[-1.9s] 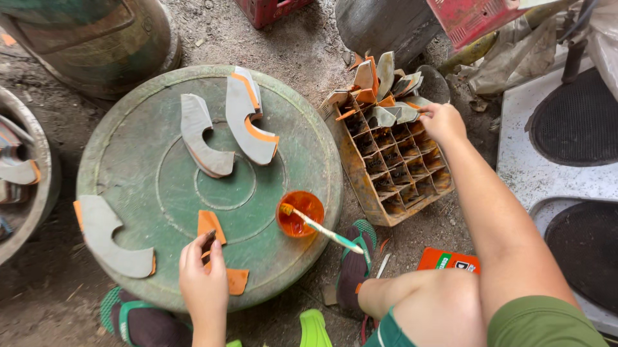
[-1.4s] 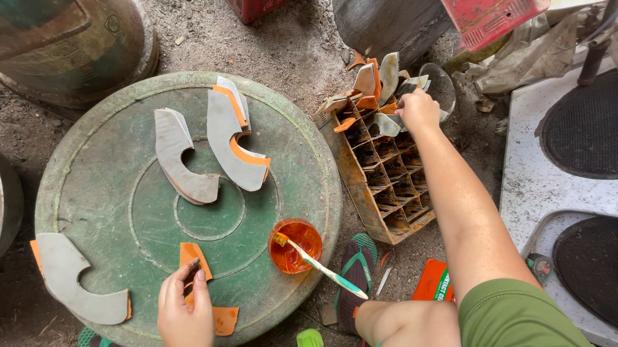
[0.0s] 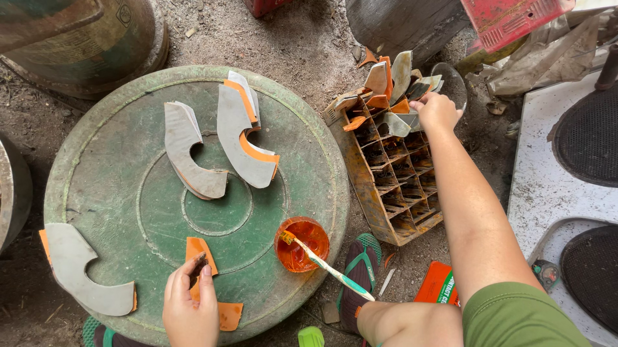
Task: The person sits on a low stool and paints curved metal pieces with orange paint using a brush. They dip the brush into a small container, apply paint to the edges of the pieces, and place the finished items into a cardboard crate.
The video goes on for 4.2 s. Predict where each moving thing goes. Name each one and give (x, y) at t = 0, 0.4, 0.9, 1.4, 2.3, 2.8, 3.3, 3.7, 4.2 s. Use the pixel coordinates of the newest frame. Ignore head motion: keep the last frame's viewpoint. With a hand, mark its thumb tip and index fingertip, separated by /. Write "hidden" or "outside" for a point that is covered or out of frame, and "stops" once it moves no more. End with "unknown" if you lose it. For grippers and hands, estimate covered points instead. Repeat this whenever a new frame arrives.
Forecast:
orange curved piece: (201, 275) (201, 275) (212, 248) (218, 236) (242, 233) (251, 237) (252, 242) (254, 231) (260, 219)
green and white toothbrush: (326, 267) (326, 267) (326, 267) (341, 260) (353, 275) (311, 327) (333, 241) (334, 251) (356, 309)
left hand: (206, 269)/(199, 259) (202, 266)/(194, 258) (233, 252)/(193, 247) (211, 237)/(209, 227) (230, 230)/(238, 218) (239, 231)/(248, 216) (241, 235)/(249, 224) (246, 227)/(254, 216) (251, 222)/(256, 208)
right hand: (410, 104)/(420, 106) (418, 93)/(425, 96) (386, 187)/(393, 170) (337, 226)/(336, 223) (352, 246)/(349, 242) (314, 275)/(318, 268) (337, 212)/(336, 212) (346, 212)/(345, 212) (353, 268)/(356, 259)

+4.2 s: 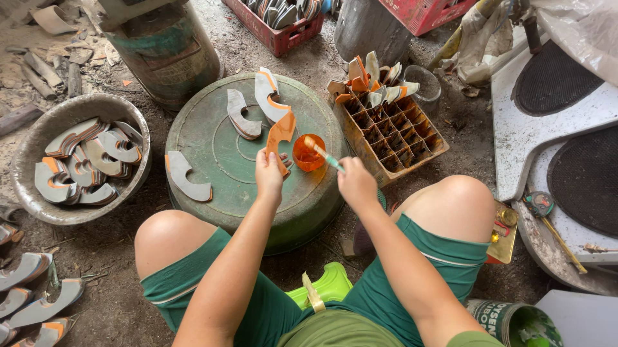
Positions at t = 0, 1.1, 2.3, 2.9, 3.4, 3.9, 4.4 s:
orange curved piece: (275, 138) (284, 144) (277, 143) (288, 140) (279, 141) (278, 139) (269, 135)
green and white toothbrush: (328, 158) (329, 152) (312, 161) (302, 163) (318, 154) (313, 155) (323, 152)
left hand: (273, 155)/(275, 149) (275, 158)/(279, 155) (267, 152)/(273, 153) (261, 139)/(274, 149) (258, 142)/(266, 152) (259, 143)/(266, 152) (247, 143)/(254, 151)
right hand: (339, 171)/(340, 166) (327, 170)/(331, 166) (321, 173)/(323, 168) (315, 176)/(317, 170) (322, 165)/(329, 169) (316, 165)/(322, 172) (323, 162)/(330, 169)

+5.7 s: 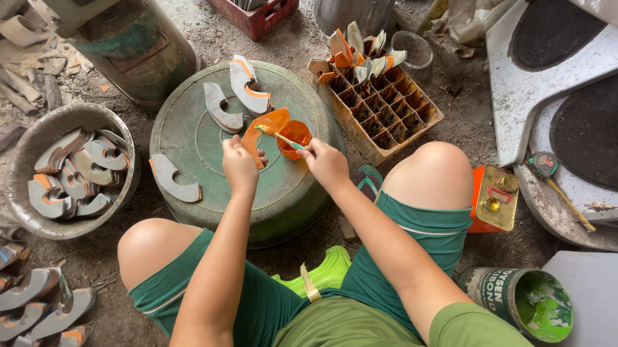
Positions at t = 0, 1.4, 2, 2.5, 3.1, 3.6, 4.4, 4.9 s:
orange curved piece: (256, 131) (253, 130) (270, 132) (267, 134) (267, 134) (282, 135) (283, 138) (276, 134)
green and white toothbrush: (291, 143) (317, 140) (305, 131) (323, 133) (318, 137) (316, 132) (300, 140) (304, 135)
left hand: (234, 139)/(242, 143) (242, 136)/(247, 140) (265, 163)/(258, 145) (270, 164)/(256, 144) (264, 167)/(258, 147) (271, 166)/(270, 147) (270, 169)/(272, 150) (267, 165)/(265, 146)
right hand: (294, 156)/(304, 160) (321, 143)/(332, 149) (312, 129)/(315, 127) (334, 132)/(341, 140) (328, 140)/(336, 129) (322, 144)/(326, 152) (313, 143)/(320, 146) (317, 141)/(320, 146)

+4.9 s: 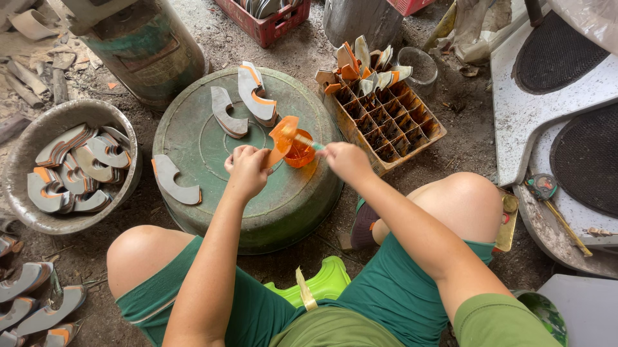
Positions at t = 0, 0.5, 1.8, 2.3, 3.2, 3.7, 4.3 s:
orange curved piece: (282, 141) (284, 142) (270, 132) (279, 136) (286, 143) (279, 123) (296, 139)
green and white toothbrush: (310, 143) (317, 139) (305, 148) (302, 148) (320, 132) (300, 126) (310, 108)
left hand: (271, 171)/(270, 152) (273, 173)/(271, 154) (270, 164)/(259, 140) (275, 169)/(249, 131) (275, 174)/(267, 146) (291, 159)/(261, 136) (275, 168)/(271, 130)
right hand: (323, 149)/(326, 154) (322, 150)/(333, 155) (318, 155)/(326, 161) (313, 159)/(316, 161) (325, 139)/(332, 149) (290, 151)/(294, 150) (310, 135)/(310, 136)

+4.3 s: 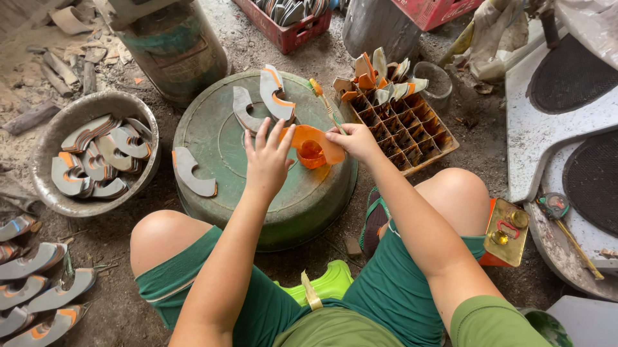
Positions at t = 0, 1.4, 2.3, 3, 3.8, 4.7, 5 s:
orange curved piece: (314, 138) (283, 136) (293, 132) (292, 127) stops
green and white toothbrush: (329, 109) (341, 147) (308, 152) (295, 152) (325, 148) (315, 147) (322, 138)
left hand: (292, 164)/(292, 127) (290, 168)/(266, 156) (285, 161)/(269, 145) (287, 157)/(272, 142) stops
right hand: (327, 135)/(327, 136) (351, 151)/(347, 156) (315, 167)/(317, 162) (310, 162)/(312, 158) (336, 161)/(335, 159) (323, 158)/(324, 154) (327, 154)/(328, 151)

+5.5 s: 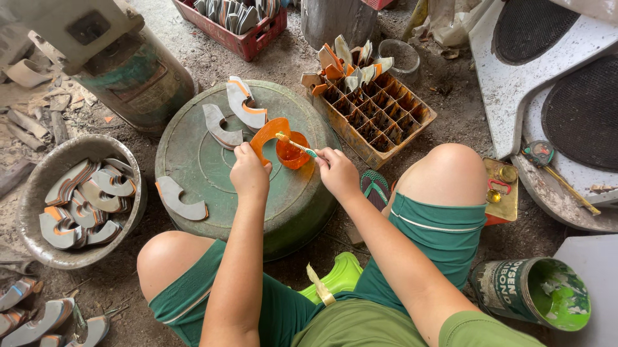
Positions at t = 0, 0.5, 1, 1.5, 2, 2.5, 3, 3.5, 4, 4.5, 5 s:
orange curved piece: (266, 133) (280, 136) (283, 141) (287, 124) (288, 143) (263, 140) (264, 148) (265, 145) (273, 149) (274, 145) (269, 143)
green and white toothbrush: (303, 148) (321, 104) (318, 119) (340, 85) (292, 99) (306, 110) (297, 145) (314, 143) (293, 159) (315, 137) (314, 139)
left hand: (269, 164)/(246, 151) (273, 163)/(256, 136) (273, 155)/(261, 132) (283, 169)/(271, 128) (280, 170)/(264, 131) (259, 172)/(245, 150) (263, 176)/(248, 163) (264, 175)/(254, 159) (264, 176)/(260, 162) (263, 169)/(260, 161) (262, 170)/(257, 161)
right hand: (316, 160)/(314, 155) (324, 122)/(335, 127) (317, 133)/(305, 147) (324, 127)/(317, 123) (306, 138)/(292, 116) (314, 119)/(319, 124) (307, 144)/(307, 142) (327, 151)/(326, 152) (312, 160)/(314, 159) (323, 150)/(326, 148) (322, 151)/(326, 146)

